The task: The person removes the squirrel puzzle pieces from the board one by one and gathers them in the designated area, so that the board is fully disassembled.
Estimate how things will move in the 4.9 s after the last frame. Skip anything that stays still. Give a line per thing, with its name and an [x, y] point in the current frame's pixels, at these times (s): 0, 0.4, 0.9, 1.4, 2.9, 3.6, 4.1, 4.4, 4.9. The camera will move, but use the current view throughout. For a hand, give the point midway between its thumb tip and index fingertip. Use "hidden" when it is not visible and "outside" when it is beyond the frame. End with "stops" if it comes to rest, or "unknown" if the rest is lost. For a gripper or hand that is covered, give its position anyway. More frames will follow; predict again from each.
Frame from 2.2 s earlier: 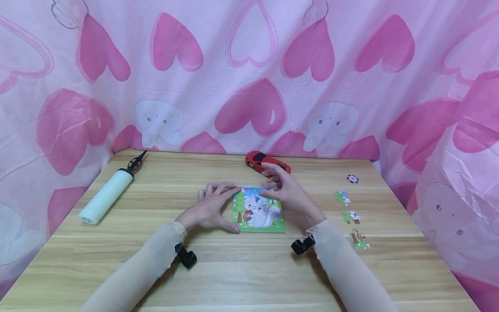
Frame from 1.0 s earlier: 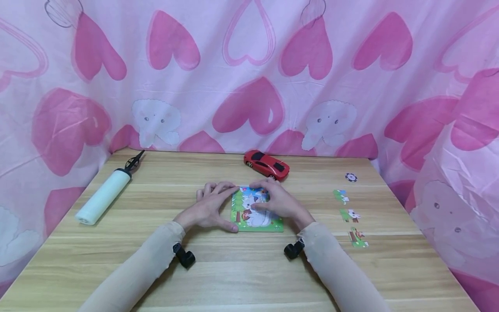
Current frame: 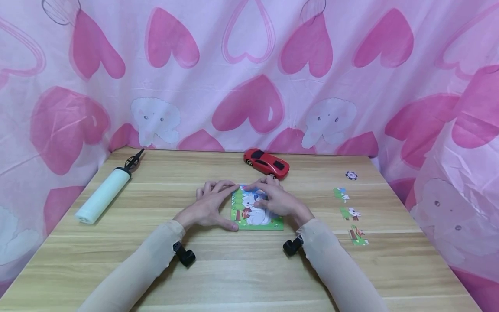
blue sky puzzle piece with white ear: [255, 194] [255, 194] [255, 194] [256, 193] [262, 182] [300, 173] [322, 175] [317, 182] [314, 190]
right hand: [250, 197] [250, 198] [251, 197] [253, 196] [262, 184] [300, 174] [323, 176] [318, 183] [315, 191]

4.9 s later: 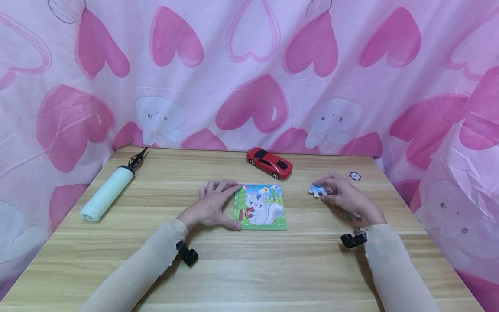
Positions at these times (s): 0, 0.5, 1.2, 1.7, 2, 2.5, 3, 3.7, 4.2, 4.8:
right hand: [319, 192] [319, 193] [319, 193] [315, 174] [302, 165] [275, 177] [261, 194] [258, 204] stops

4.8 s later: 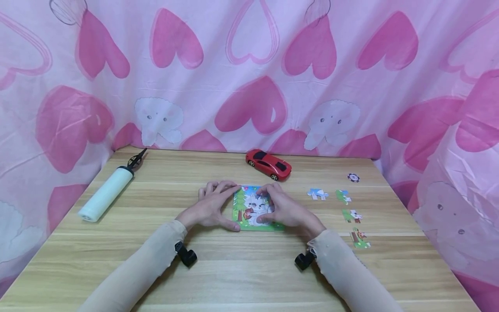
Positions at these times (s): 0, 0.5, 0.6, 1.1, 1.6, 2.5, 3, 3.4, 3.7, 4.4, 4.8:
white squirrel face puzzle piece: [259, 205] [259, 205] [259, 205] [259, 204] [258, 203] [294, 185] [325, 192] [326, 202] [324, 210] [324, 215] [324, 216]
right hand: [257, 207] [257, 206] [258, 206] [259, 203] [259, 201] [297, 184] [329, 191] [330, 202] [328, 208] [326, 214] [326, 214]

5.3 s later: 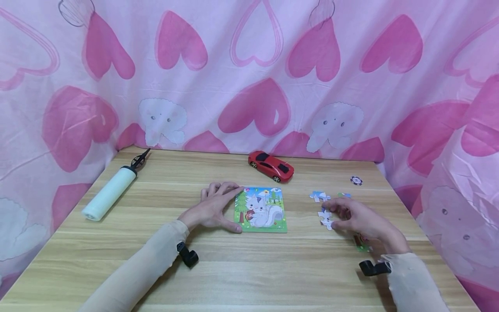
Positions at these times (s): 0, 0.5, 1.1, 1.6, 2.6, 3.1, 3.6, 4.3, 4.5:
right hand: [328, 216] [323, 189] [290, 177] [269, 192] [257, 215] [256, 221] stops

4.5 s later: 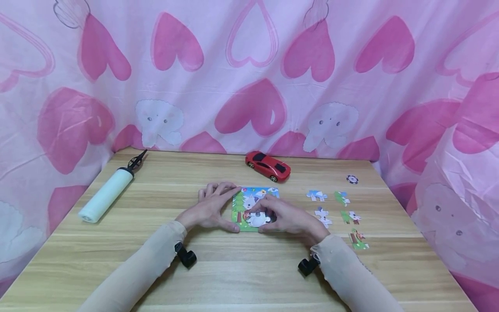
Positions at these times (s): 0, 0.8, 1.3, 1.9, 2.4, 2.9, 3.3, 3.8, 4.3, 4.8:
white squirrel body puzzle piece: [259, 218] [260, 215] [264, 201] [280, 187] [308, 182] [326, 191] [333, 207] [331, 226] [332, 239] [332, 241]
right hand: [254, 222] [255, 218] [261, 203] [278, 189] [306, 184] [324, 193] [332, 209] [330, 228] [330, 241] [329, 244]

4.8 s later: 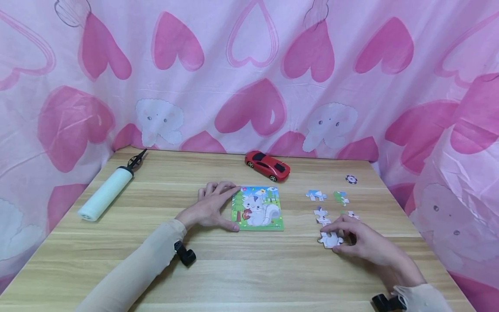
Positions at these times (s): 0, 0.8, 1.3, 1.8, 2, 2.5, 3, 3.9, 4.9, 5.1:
right hand: [328, 243] [329, 244] [327, 232] [306, 191] [293, 182] [276, 180] [272, 190] [266, 202] [268, 196] [269, 195]

